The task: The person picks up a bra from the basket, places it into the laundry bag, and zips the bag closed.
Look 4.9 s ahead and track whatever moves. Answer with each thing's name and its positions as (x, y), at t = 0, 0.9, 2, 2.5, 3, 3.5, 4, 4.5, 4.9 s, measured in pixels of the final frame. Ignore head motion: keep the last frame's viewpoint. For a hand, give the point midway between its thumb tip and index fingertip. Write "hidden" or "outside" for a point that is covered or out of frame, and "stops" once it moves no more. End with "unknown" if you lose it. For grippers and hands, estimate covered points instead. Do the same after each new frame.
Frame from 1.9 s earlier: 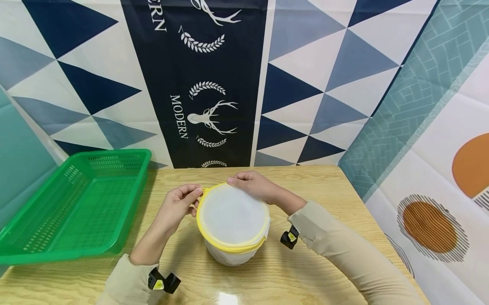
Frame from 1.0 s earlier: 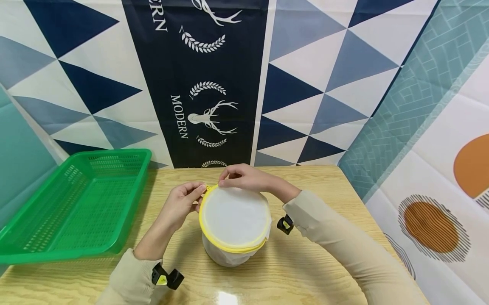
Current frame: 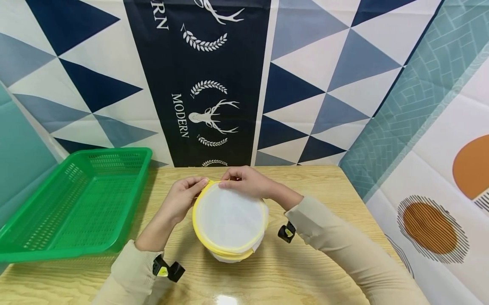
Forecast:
left hand: (216, 182) (217, 183) (214, 183) (216, 180) (224, 178) (232, 179) (230, 179) (230, 179) (225, 180)
right hand: (228, 186) (236, 186) (238, 185) (242, 186) (247, 189) (242, 182) (237, 185) stops

